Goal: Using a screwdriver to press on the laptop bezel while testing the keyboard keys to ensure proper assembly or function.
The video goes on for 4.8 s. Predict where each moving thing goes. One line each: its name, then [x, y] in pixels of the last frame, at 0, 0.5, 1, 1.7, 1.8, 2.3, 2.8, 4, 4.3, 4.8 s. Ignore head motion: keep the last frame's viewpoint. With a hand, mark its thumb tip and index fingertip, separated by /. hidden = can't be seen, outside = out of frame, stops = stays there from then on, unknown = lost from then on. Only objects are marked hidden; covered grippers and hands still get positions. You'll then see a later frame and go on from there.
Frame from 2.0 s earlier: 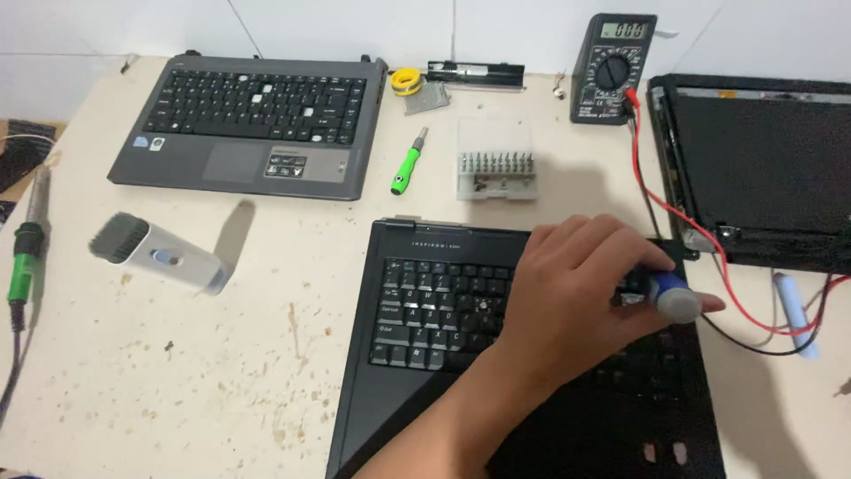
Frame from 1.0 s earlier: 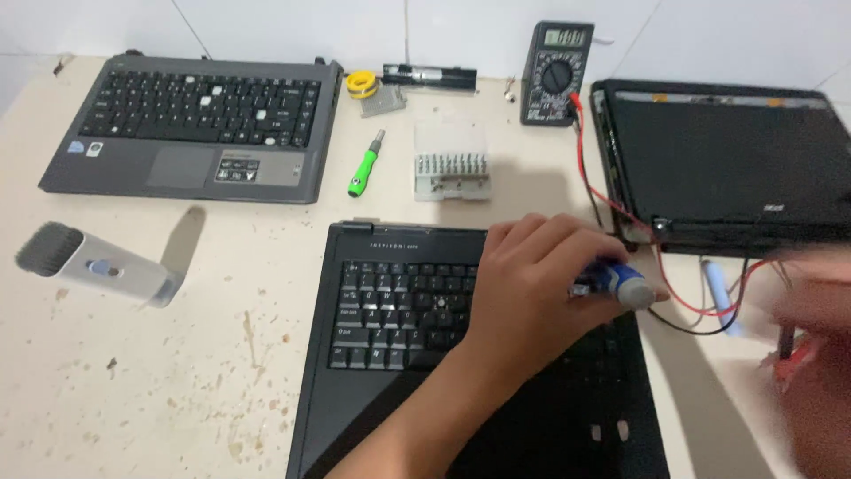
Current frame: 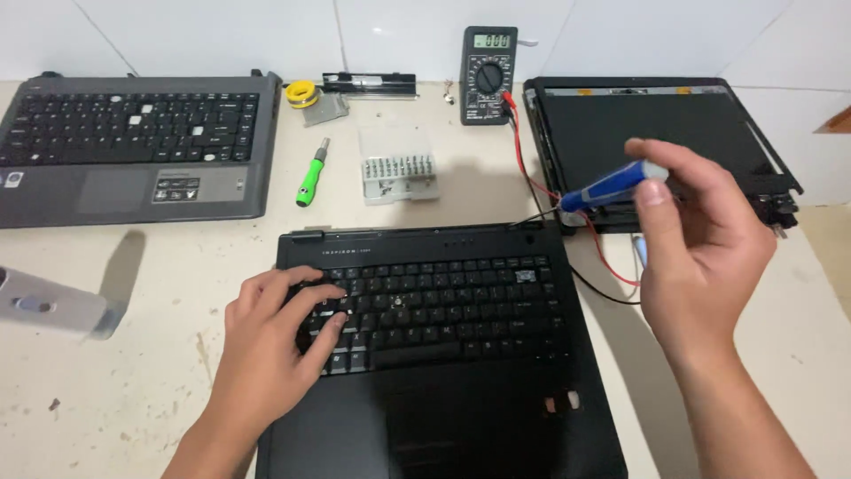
left hand: [339, 320]/[341, 298] [314, 290]/[310, 260] [313, 290]/[315, 268] [318, 301]/[331, 284] [319, 302]/[330, 283] [323, 304]/[338, 286] stops
right hand: [651, 181]/[646, 150] [661, 192]/[668, 154] [650, 186]/[654, 163] [641, 194]/[646, 168] [638, 193]/[643, 166] [648, 199]/[644, 165] [641, 187]/[645, 165] [647, 195]/[645, 159] [643, 193]/[639, 159] [631, 189]/[640, 170]

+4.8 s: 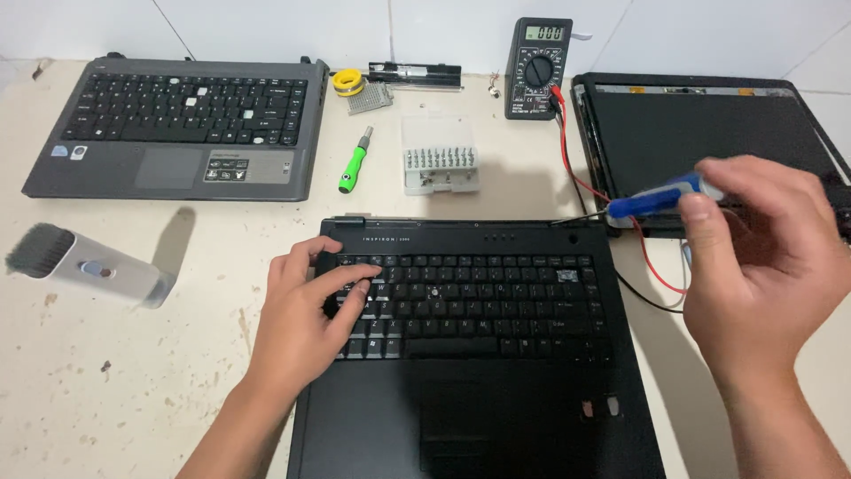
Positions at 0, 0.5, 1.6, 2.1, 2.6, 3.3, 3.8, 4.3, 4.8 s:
right hand: [698, 188]/[711, 168] [693, 188]/[717, 165] [716, 192]/[714, 157] [705, 186]/[716, 168] [712, 183]/[723, 157] [716, 184]/[719, 167] [693, 187]/[713, 172] [713, 191]/[744, 158] [728, 175]/[736, 149]

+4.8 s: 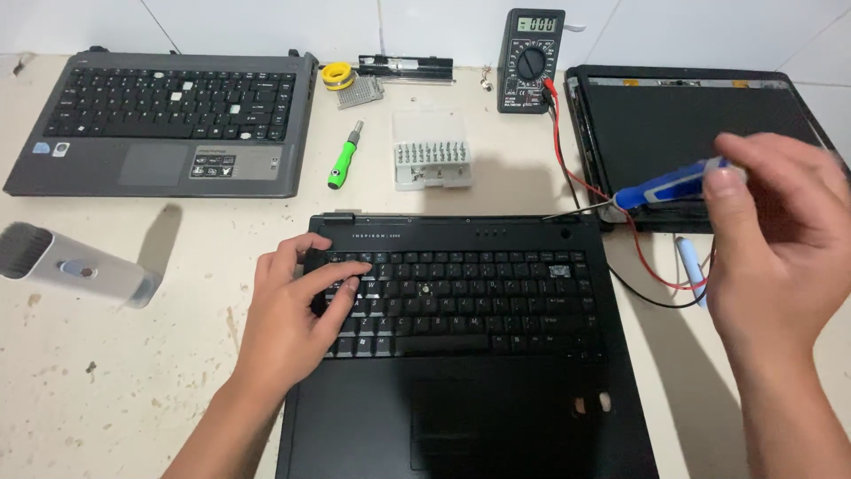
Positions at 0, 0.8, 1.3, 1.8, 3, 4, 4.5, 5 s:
blue and gray screwdriver: [648, 193] [634, 197] [625, 204] [634, 196] [640, 193] [654, 191] [651, 193] [647, 197]
right hand: [720, 167]/[728, 140] [706, 193]/[700, 161] [677, 183]/[682, 172] [709, 187]/[701, 159] [715, 179]/[710, 150] [728, 169]/[733, 148] [730, 183]/[732, 149] [725, 178]/[734, 162]

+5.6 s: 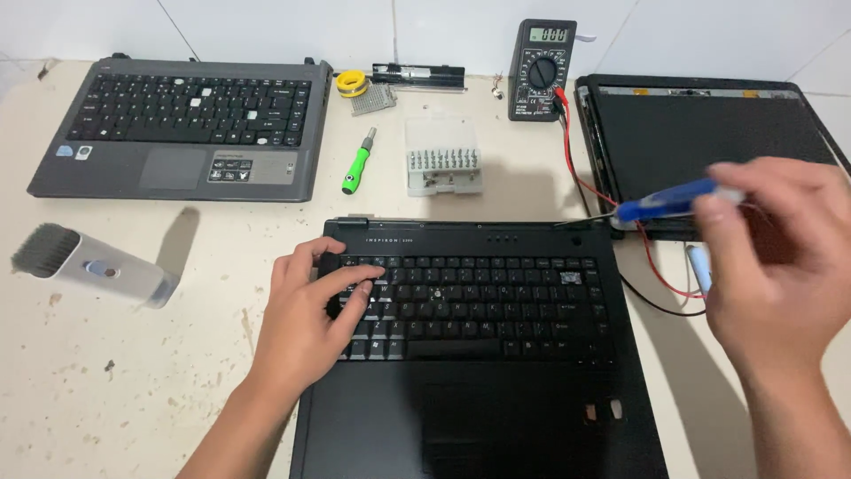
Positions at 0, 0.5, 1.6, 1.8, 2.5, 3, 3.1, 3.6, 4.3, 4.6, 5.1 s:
blue and gray screwdriver: [652, 208] [665, 199] [662, 205] [660, 202] [667, 198] [654, 207] [659, 201] [652, 217] [659, 203] [646, 214] [648, 208]
right hand: [710, 192]/[718, 169] [737, 185]/[745, 150] [738, 183]/[740, 167] [748, 187]/[746, 155] [761, 191]/[747, 151] [721, 199]/[733, 177] [739, 197]/[744, 157] [714, 196]/[716, 186] [735, 186]/[735, 161] [688, 205]/[703, 177] [702, 212]/[727, 160]

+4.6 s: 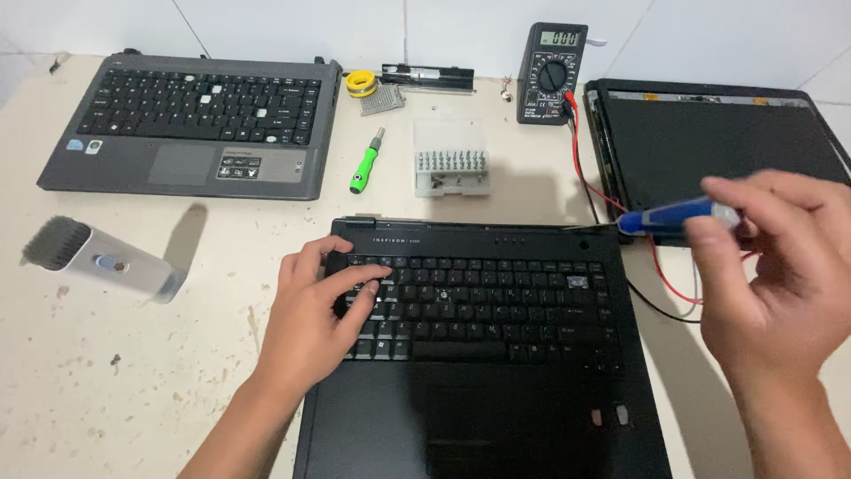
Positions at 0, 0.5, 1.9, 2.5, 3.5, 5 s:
blue and gray screwdriver: [657, 220] [659, 213] [667, 205] [664, 210] stops
right hand: [700, 211]/[715, 183] [714, 219]/[740, 167] [755, 199]/[744, 165] [744, 203]/[752, 175] [751, 204]/[739, 174] [731, 207]/[749, 165]

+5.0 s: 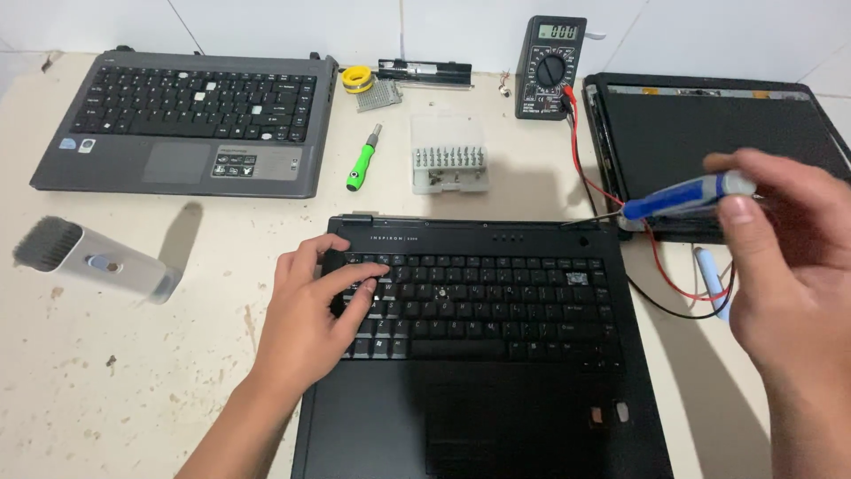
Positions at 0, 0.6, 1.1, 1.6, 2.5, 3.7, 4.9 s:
left hand: [369, 287]/[386, 273] [368, 286]/[386, 271] [369, 288]/[384, 271] [373, 292]/[381, 271] [407, 315]/[407, 279] [392, 307]/[392, 303] [393, 309]/[395, 301]
right hand: [732, 202]/[750, 159] [721, 197]/[724, 181] [763, 190]/[753, 152] [765, 188]/[749, 154] [725, 196]/[730, 174] [726, 197]/[734, 160] [750, 196]/[741, 158]

